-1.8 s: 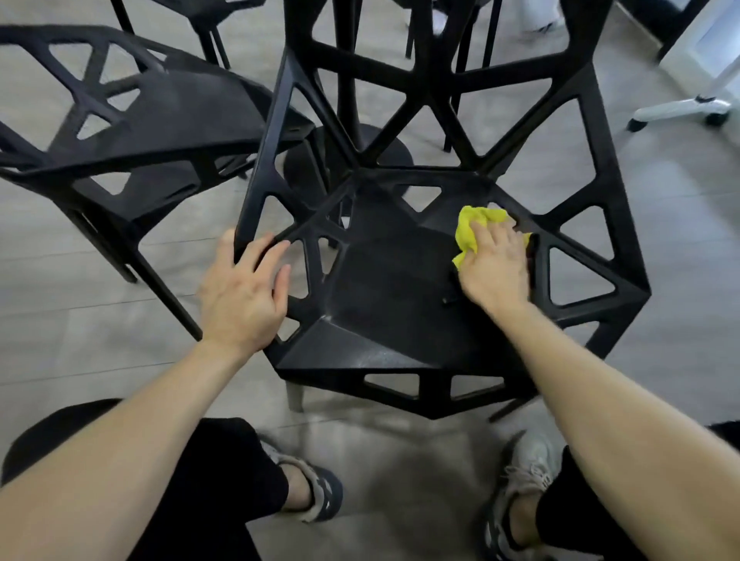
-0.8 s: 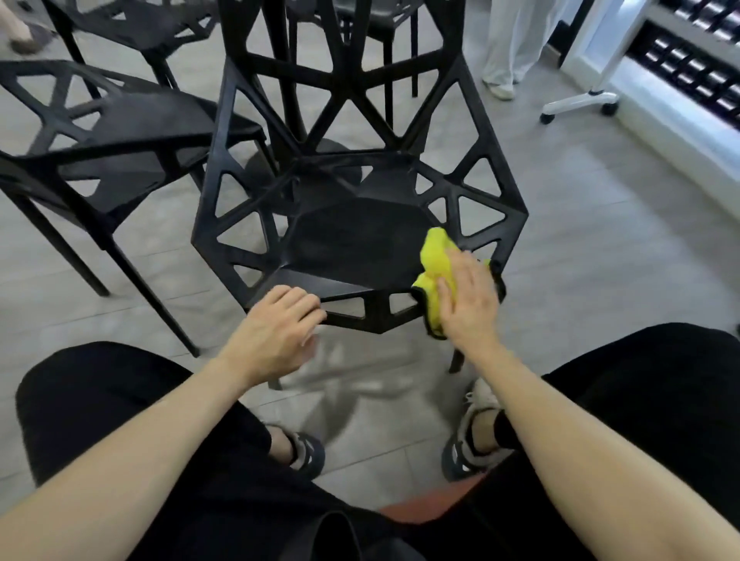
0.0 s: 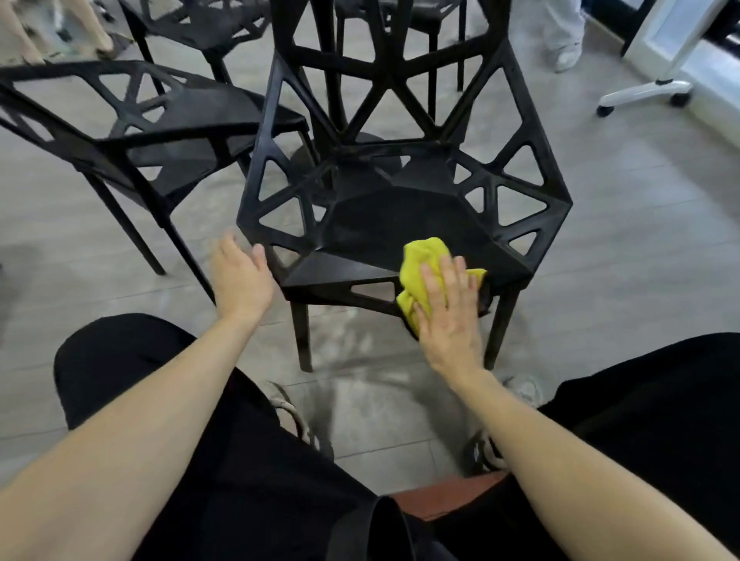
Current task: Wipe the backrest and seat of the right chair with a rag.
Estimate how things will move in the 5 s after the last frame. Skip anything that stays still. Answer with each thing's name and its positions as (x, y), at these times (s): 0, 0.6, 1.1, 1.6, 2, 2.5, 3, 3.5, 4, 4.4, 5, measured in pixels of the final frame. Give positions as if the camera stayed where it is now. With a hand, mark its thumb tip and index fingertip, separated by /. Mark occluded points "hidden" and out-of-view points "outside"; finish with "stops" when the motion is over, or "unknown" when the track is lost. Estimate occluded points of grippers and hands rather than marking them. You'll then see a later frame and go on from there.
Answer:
yellow rag with black trim: (430, 281) (408, 272) (452, 261) (451, 229) (452, 231) (552, 207) (497, 126) (453, 9) (567, 47) outside outside
black lattice chair: (399, 191) (433, 168) (459, 159) (498, 151) (494, 141) (521, 131) (537, 130) (534, 101) (559, 76) (618, 35) (586, 50)
left hand: (258, 245)/(246, 248) (353, 275)/(368, 282) (344, 192)/(347, 223) (391, 166)/(385, 192) (428, 146)/(381, 142) (513, 175)/(465, 160) outside outside outside outside outside/(592, 28)
right hand: (420, 298)/(430, 262) (400, 291)/(404, 254) (449, 271)/(457, 241) (425, 235)/(450, 215) (440, 245)/(454, 221) (525, 222)/(565, 193) (476, 134)/(507, 114) (410, 4)/(450, 9) (541, 48)/(550, 55) outside outside

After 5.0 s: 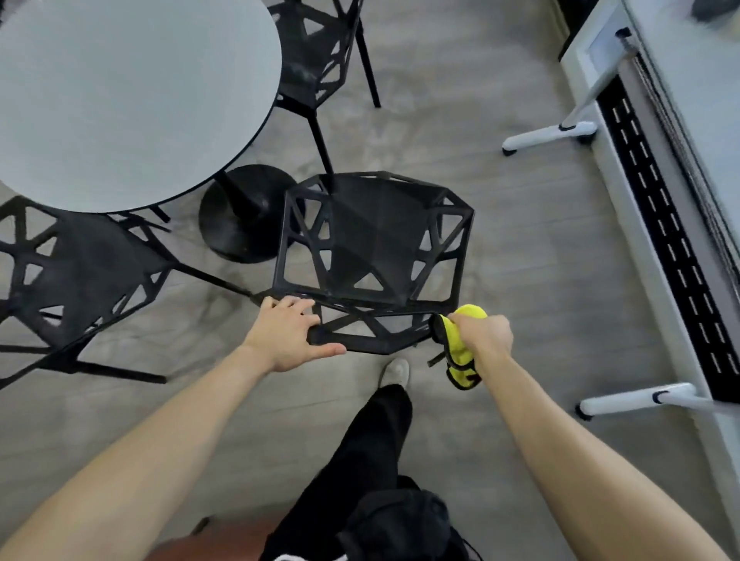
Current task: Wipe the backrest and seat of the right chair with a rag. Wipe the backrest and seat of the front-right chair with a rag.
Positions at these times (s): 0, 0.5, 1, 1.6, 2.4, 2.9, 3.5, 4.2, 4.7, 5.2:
yellow rag with black trim: (460, 344) (513, 274) (490, 210) (469, 111) outside outside outside outside outside outside
black lattice chair: (370, 260) (388, 238) (356, 253) (337, 229) (334, 201) stops
left hand: (343, 348)/(313, 332) (419, 308)/(376, 318) (452, 288)/(421, 322) (399, 198)/(379, 221) outside outside outside outside outside outside
right hand: (448, 313)/(481, 325) (497, 249)/(523, 251) (470, 195)/(485, 185) (451, 99)/(453, 102) outside outside outside outside outside outside

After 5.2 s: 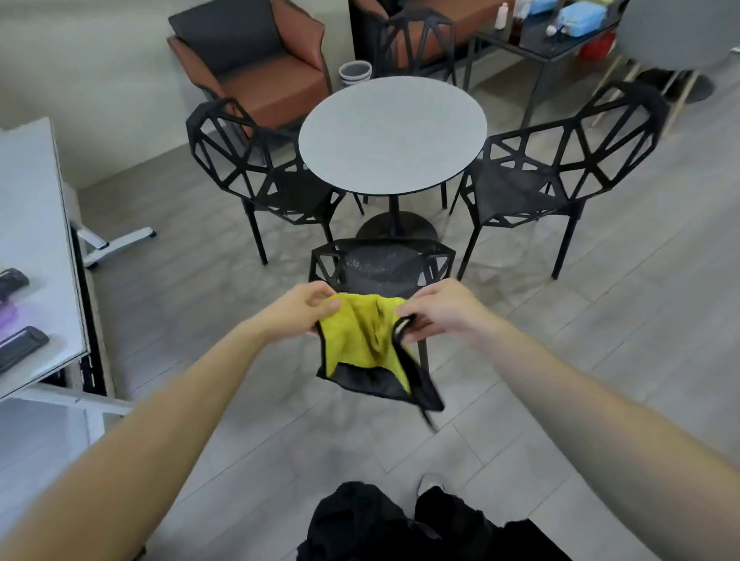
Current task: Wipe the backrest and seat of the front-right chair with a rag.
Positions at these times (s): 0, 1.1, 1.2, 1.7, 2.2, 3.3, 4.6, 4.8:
yellow rag with black trim: (368, 344) (376, 323) (375, 330) (327, 330) (429, 302) (399, 318) (439, 300) (393, 318)
left hand: (341, 302)/(340, 307) (290, 302)/(286, 313) (294, 307)/(310, 328) (292, 315)/(301, 332) (291, 313)/(307, 328) (324, 322)/(303, 324) stops
right hand: (399, 318)/(405, 319) (369, 343)/(383, 315) (373, 341)/(387, 316) (328, 347)/(332, 330) (426, 283)/(433, 288) (393, 315)/(394, 324) (427, 304)/(419, 300) (396, 321)/(383, 323)

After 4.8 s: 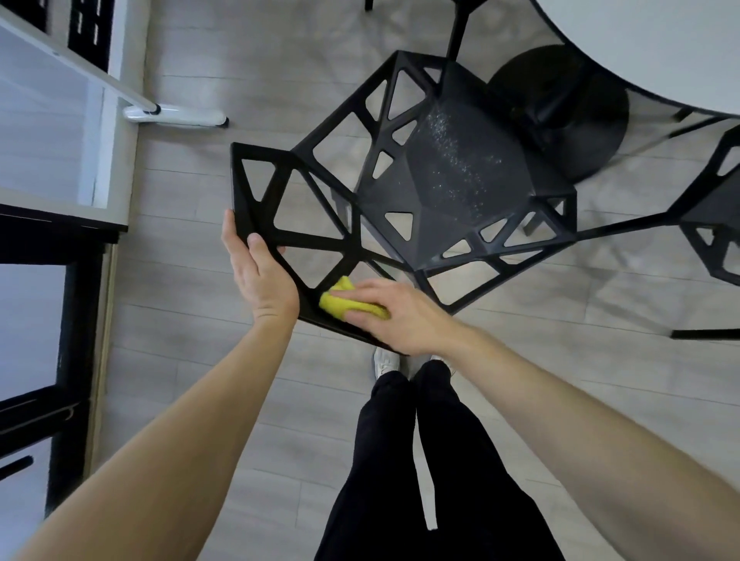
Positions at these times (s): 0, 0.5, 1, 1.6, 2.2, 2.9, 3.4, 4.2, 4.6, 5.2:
yellow rag with black trim: (350, 304) (332, 308) (297, 272) (365, 314) (250, 230) (356, 259) (357, 246) (355, 270) (361, 264) (275, 196)
left hand: (249, 236)/(231, 209) (249, 231)/(227, 203) (251, 221)/(232, 209) (232, 210)/(234, 199) (249, 331)/(283, 303) (218, 278)/(268, 276) (216, 242)/(259, 259) (215, 246)/(271, 255) (213, 243)/(263, 249) (217, 244)/(270, 244)
right hand: (346, 315)/(334, 297) (327, 312)/(321, 294) (289, 293)/(286, 257) (353, 318)/(347, 275) (247, 246)/(230, 212) (349, 258)/(343, 242) (356, 243)/(347, 229) (353, 273)/(339, 251) (359, 263)/(339, 243) (275, 202)/(262, 172)

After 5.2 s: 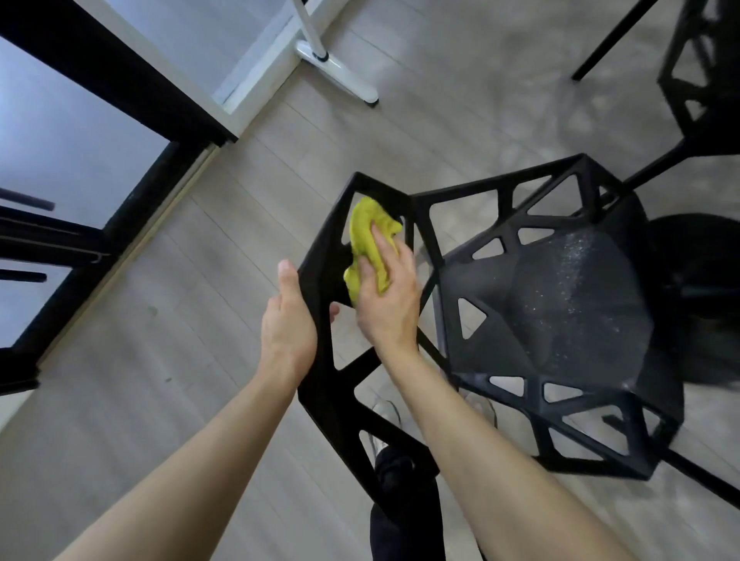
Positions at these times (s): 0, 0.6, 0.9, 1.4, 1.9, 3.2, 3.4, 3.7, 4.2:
yellow rag with black trim: (370, 245) (416, 219) (360, 261) (427, 338) (431, 385) (427, 440) (454, 468) (422, 494) (522, 482)
left hand: (283, 261)/(333, 285) (282, 263)/(328, 285) (279, 261)/(330, 285) (283, 263)/(323, 280) (283, 263)/(329, 282) (277, 248)/(316, 252) (287, 253)/(318, 263) (333, 364)/(326, 348) (351, 440)/(338, 407)
right hand: (365, 251)/(374, 214) (422, 216)/(429, 195) (360, 275)/(349, 234) (430, 339)/(426, 312) (435, 382)/(426, 355) (426, 434)/(426, 408) (445, 467)/(443, 431) (424, 504)/(419, 465) (511, 484)/(533, 449)

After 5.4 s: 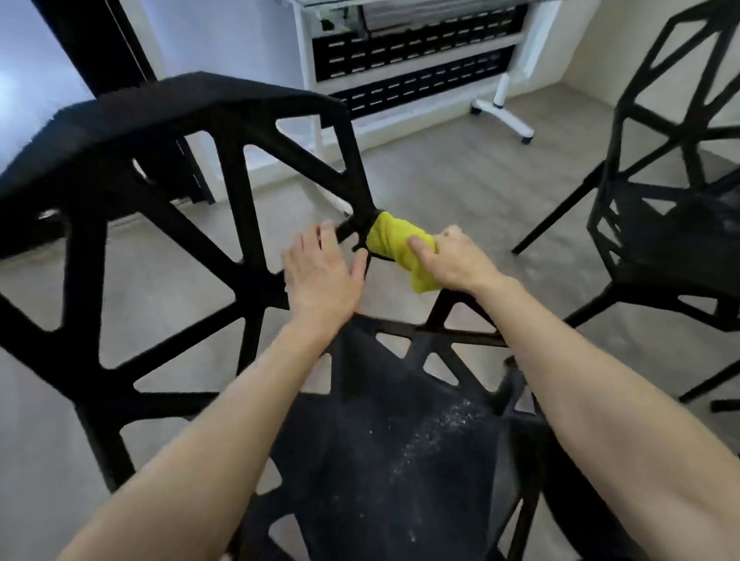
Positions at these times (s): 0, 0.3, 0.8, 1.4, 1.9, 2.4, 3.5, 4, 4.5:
yellow rag with black trim: (405, 248) (385, 234) (376, 227) (426, 278) (451, 301) (469, 315) (494, 350) (517, 261) (391, 268)
left hand: (359, 252)/(333, 239) (330, 212)/(327, 231) (329, 209)/(323, 240) (330, 210)/(326, 243) (330, 208)/(327, 242) (333, 215)/(323, 212) (424, 287)/(410, 311) (404, 298)/(397, 288) (279, 256)/(275, 217)
right hand: (413, 235)/(428, 256) (386, 224)/(402, 222) (381, 216)/(392, 223) (434, 269)/(448, 273) (460, 294)/(477, 300) (480, 309)/(498, 317) (491, 351)/(507, 341) (522, 253)/(547, 245) (396, 247)/(402, 221)

